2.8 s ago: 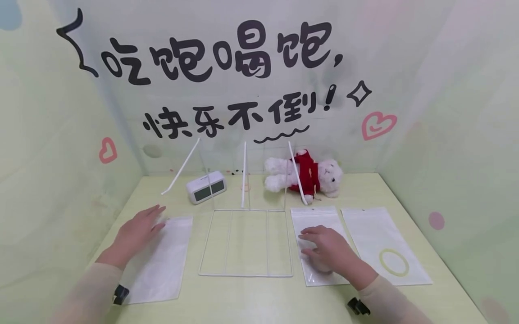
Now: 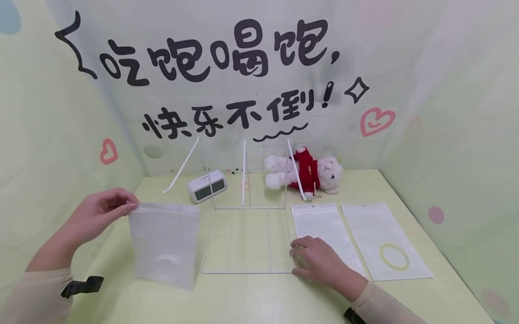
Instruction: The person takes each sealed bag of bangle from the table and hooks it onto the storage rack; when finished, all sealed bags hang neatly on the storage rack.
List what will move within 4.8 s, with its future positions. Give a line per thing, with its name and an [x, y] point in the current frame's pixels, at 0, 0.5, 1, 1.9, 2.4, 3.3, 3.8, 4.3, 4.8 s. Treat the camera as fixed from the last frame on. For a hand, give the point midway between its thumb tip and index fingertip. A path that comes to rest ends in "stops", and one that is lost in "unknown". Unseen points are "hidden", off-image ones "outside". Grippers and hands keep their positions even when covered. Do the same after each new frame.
sealed bag with pale white bangle: [165, 245] [172, 225] [167, 227] [187, 199] [186, 197] stops
left hand: [133, 207] [127, 201] [123, 192] [147, 174] [142, 178] [198, 255] [203, 266] stops
right hand: [294, 264] [294, 264] [294, 264] [294, 264] [294, 264] [294, 264] [295, 264] [312, 228] [329, 209]

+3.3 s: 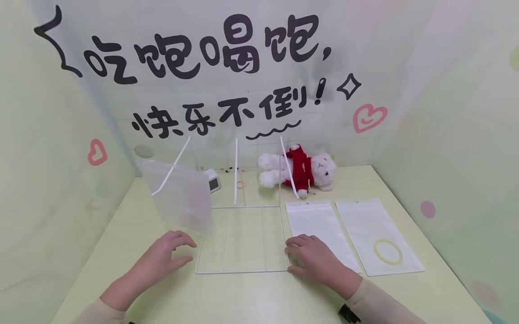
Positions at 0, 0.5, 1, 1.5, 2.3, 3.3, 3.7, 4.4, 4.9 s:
sealed bag with dark brown bangle: [319, 229] [319, 229] [319, 229] [319, 229] [317, 238] [315, 240] [314, 242] [283, 235] [273, 239]
left hand: [192, 255] [198, 267] stops
right hand: [289, 262] [290, 262] [307, 225] [323, 206] [327, 203] [329, 207] [329, 206] [311, 211] [289, 202]

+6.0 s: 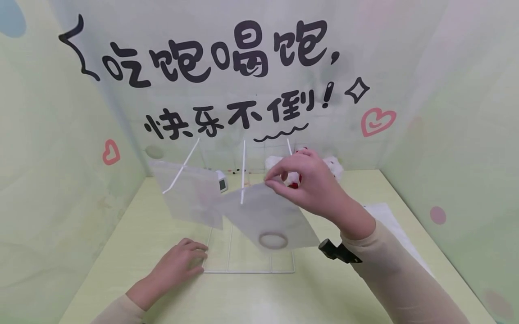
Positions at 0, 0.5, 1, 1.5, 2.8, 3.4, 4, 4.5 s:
sealed bag with dark brown bangle: [264, 217] [254, 205] [246, 203] stops
right hand: [268, 184] [270, 174] [284, 170] [334, 183] [385, 207] [386, 205] [391, 206] [393, 207]

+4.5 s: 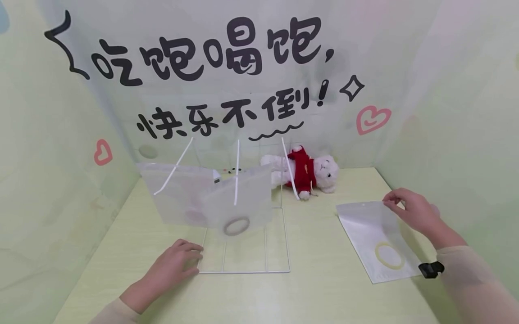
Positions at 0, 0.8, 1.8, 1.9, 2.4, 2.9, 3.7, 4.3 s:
sealed bag with yellow bangle: [378, 239] [371, 235] [334, 231] [331, 232] [324, 228] [306, 227] [306, 207] [291, 197]
right hand: [388, 205] [392, 199] [367, 202] [363, 204] [348, 203] [333, 197] [325, 176] [319, 170]

